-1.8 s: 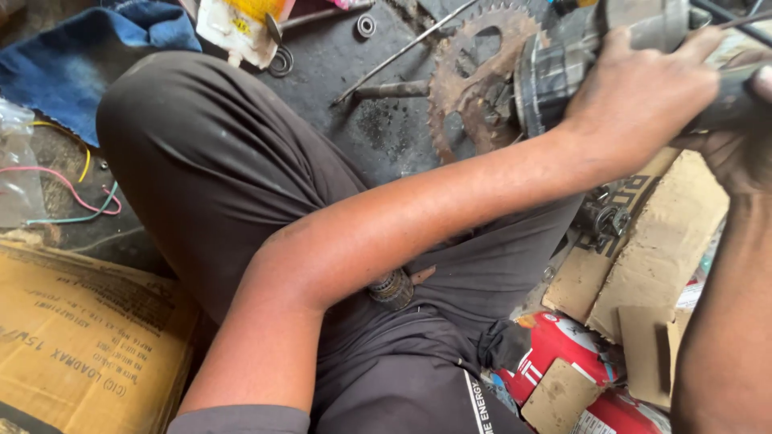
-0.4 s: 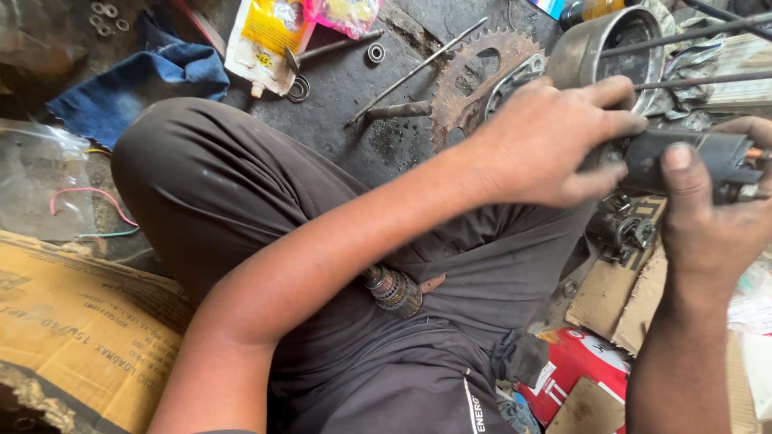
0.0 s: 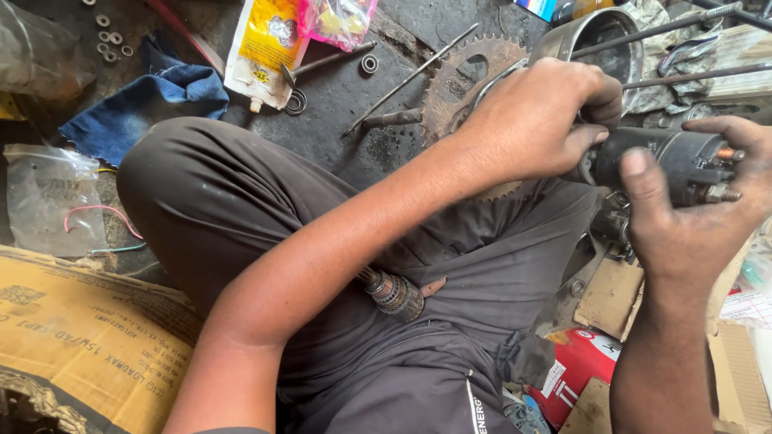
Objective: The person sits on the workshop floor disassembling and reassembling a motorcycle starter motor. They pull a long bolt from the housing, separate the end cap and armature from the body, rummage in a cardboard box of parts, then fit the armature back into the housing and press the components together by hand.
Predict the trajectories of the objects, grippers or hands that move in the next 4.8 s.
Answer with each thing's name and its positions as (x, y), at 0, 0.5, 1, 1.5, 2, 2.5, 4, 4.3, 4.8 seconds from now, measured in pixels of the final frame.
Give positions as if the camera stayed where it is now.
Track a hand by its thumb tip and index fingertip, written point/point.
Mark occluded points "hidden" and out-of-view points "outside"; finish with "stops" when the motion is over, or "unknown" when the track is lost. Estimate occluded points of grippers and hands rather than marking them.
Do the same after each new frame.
black cylindrical starter solenoid: (663, 165) (652, 173) (661, 161) (656, 172) (634, 168) (630, 173) (548, 271) (553, 266) (569, 249)
metal starter housing with two long studs: (579, 66) (583, 61) (581, 60) (577, 75) (595, 73) (585, 72) (512, 148) (516, 144) (531, 131)
left hand: (595, 133)/(608, 112) (590, 127)/(612, 113) (583, 151)/(643, 84) (620, 167)/(670, 111) (586, 184)/(641, 84) (579, 165)/(677, 78) (516, 156)/(544, 138) (517, 141)/(541, 140) (551, 157)/(551, 130)
right hand: (635, 175)/(691, 149) (610, 185)/(684, 158) (618, 183)/(693, 145) (611, 182)/(692, 149) (577, 173)/(683, 144) (579, 185)/(691, 153) (617, 264)/(546, 241) (613, 257)/(544, 238) (632, 231)/(550, 214)

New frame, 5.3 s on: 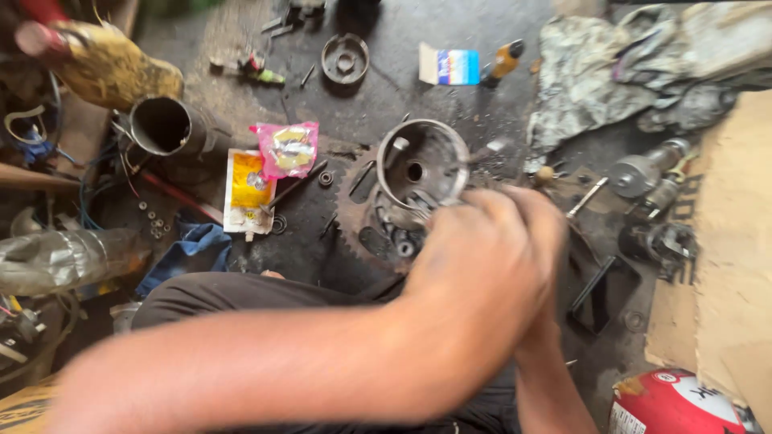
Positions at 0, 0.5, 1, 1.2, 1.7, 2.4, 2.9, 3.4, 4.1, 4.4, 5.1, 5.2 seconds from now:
black cylindrical starter solenoid: hidden hidden hidden hidden hidden (333, 241) (352, 237) (352, 246) (363, 263) (379, 251) (394, 253) (395, 250)
metal starter housing with two long studs: (420, 175) (400, 150) (400, 156) (401, 157) (395, 146) (409, 222) (417, 216) (413, 219) (415, 233) (418, 229) (427, 231) (427, 230)
left hand: (506, 266)/(517, 194) (442, 209)/(437, 185) (461, 228)/(445, 203) (456, 226)/(440, 202) (442, 218)/(431, 184) (377, 197)/(368, 197) (363, 198)/(371, 198) (355, 208)/(357, 214) (383, 248)/(363, 223) (392, 256)/(378, 214) (429, 269)/(398, 229) (431, 262)/(404, 222)
right hand: (512, 242)/(532, 200) (420, 237)/(451, 206) (404, 243)/(455, 203) (401, 241)/(451, 205) (389, 223)/(426, 196) (404, 255)/(390, 200) (416, 246)/(387, 191) (414, 255)/(384, 197) (416, 263)/(389, 212) (424, 265)/(398, 216) (430, 267)/(421, 211) (425, 261)/(419, 205)

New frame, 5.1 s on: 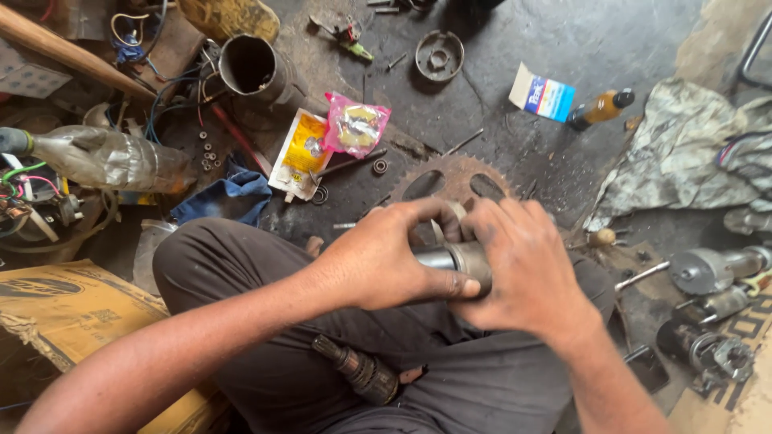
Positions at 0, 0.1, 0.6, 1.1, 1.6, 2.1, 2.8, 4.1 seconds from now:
black cylindrical starter solenoid: (432, 265) (435, 264) (448, 248) (404, 248) (459, 246) (465, 228) hidden (425, 243)
metal starter housing with two long studs: (473, 256) (474, 254) (492, 237) (456, 267) (481, 274) (487, 262) (508, 267) (490, 265)
small steel screw: (396, 61) (396, 61) (396, 61) (396, 61) (396, 61) (396, 61) (396, 61) (526, 271)
left hand: (464, 295)/(443, 243) (470, 289)/(452, 238) (492, 252)/(496, 204) (443, 238)/(434, 228) (494, 237)/(487, 228) (511, 249)/(488, 219) (501, 284)/(488, 238) (477, 258)/(458, 220)
right hand: (461, 291)/(473, 233) (458, 284)/(474, 226) (480, 270)/(482, 203) (457, 271)/(448, 211) (484, 272)/(490, 202) (478, 256)/(523, 189) (425, 74)/(415, 65) (518, 279)/(538, 279)

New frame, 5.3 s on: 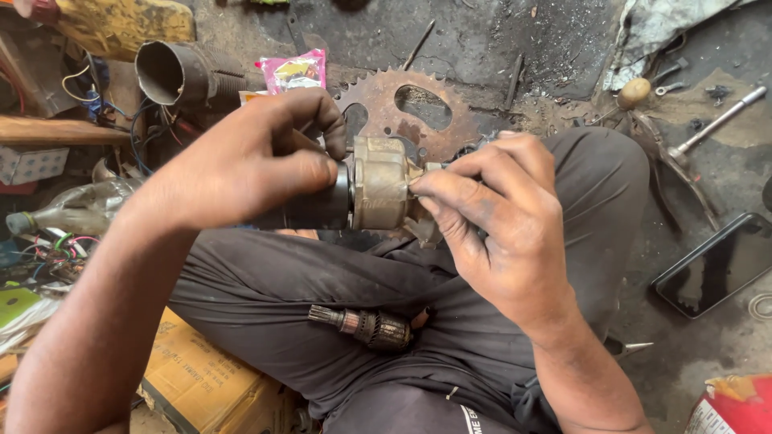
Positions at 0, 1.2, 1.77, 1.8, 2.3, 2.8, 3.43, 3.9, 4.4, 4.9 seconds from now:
black cylindrical starter solenoid: (308, 203) (311, 194) (316, 190) (315, 190) (310, 184) (312, 186) (322, 179) (334, 198) (353, 213) (381, 221)
metal starter housing with two long studs: (396, 187) (399, 185) (399, 182) (399, 181) (396, 180) (398, 181) (400, 189) (420, 206) (421, 216) (425, 210)
small steel screw: (413, 193) (419, 177) (417, 182) (418, 181) (413, 175) (416, 177) (413, 180) (674, 172) hidden hidden
long thin through bolt: (416, 48) (416, 48) (416, 48) (416, 48) (416, 48) (416, 48) (416, 48) (416, 48) (416, 48) (379, 120)
left hand: (327, 174)/(332, 155) (331, 164)/(334, 147) (340, 156)/(348, 133) (341, 156)/(349, 133) (340, 148)/(344, 139) (351, 156)/(348, 140) (365, 218)/(372, 163) (374, 240)/(377, 170) (375, 257)/(381, 188) (390, 267)/(398, 199)
right hand: (421, 198)/(425, 183) (430, 183)/(437, 163) (426, 188)/(434, 172) (425, 188)/(432, 171) (421, 185)/(428, 170) (422, 187)/(431, 171) (418, 192)/(434, 177) (698, 198)/(717, 187) (618, 145)/(625, 131) (431, 55)/(416, 43)

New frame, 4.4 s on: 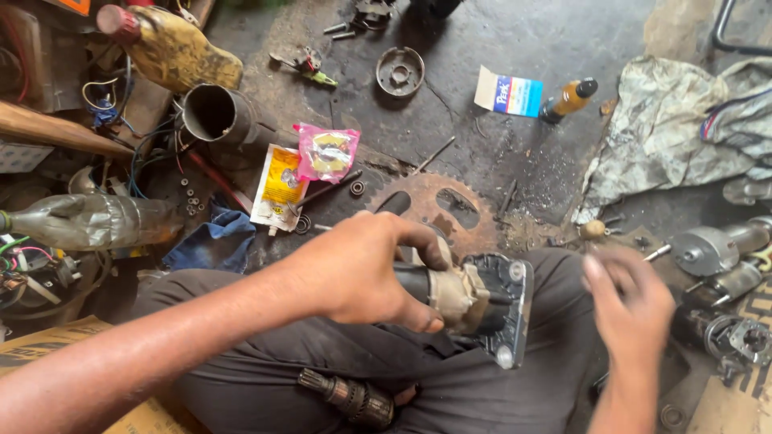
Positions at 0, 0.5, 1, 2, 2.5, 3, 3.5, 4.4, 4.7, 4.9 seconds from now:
black cylindrical starter solenoid: (408, 287) (428, 298) (399, 269) (352, 222) (329, 216) (378, 263) (386, 288) (410, 292) (414, 290) (419, 288)
metal starter housing with two long studs: (470, 301) (473, 297) (481, 297) (406, 249) (396, 245) (458, 291) (460, 302) (453, 302) (454, 301) (459, 299)
long thin through bolt: (428, 160) (387, 199) (445, 154) hidden hidden hidden (454, 147) stops
left hand: (430, 331)/(430, 270) (439, 342)/(441, 281) (456, 338)/(466, 288) (388, 283)/(390, 231) (384, 280)/(380, 241) (412, 300)/(420, 241) (414, 331)/(416, 264) (418, 342)/(431, 277) (420, 343)/(432, 277) (428, 339)/(441, 273)
right hand: (586, 267)/(591, 258) (442, 159)/(431, 146) (501, 135)/(504, 128) outside outside outside outside (452, 329)/(472, 316) (454, 326)/(473, 314) (462, 320)/(481, 313)

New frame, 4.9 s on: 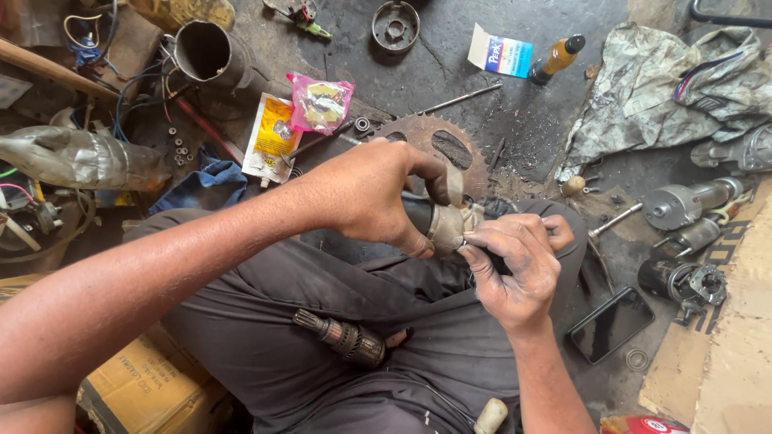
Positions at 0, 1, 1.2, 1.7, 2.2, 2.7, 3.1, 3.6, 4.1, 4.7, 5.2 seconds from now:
black cylindrical starter solenoid: (416, 215) hidden hidden hidden hidden (537, 249) (546, 284) (573, 302) (546, 251) (562, 248) (610, 248)
metal starter housing with two long studs: (454, 224) (481, 218) (491, 142) (448, 93) (473, 115) (457, 158) (483, 187) (493, 204) (477, 170) (495, 160) (516, 156)
left hand: (424, 260)/(437, 202) (534, 297)/(533, 283) (593, 262)/(583, 239) (577, 198)/(552, 170) (627, 214)/(605, 173) (430, 227)/(403, 105) (445, 217)/(484, 113) (456, 219)/(477, 112) (468, 241)/(483, 213) (492, 224)/(513, 209) (501, 206)/(509, 196)
right hand: (455, 244)/(474, 236) (497, 279)/(512, 264) (490, 220)/(509, 201) (460, 168)/(481, 141) (528, 196)/(576, 168) (516, 272)/(558, 217) (521, 315)/(553, 248) (552, 337)/(581, 260) (523, 284)/(553, 213) (537, 273)/(566, 210) (581, 280)/(600, 212)

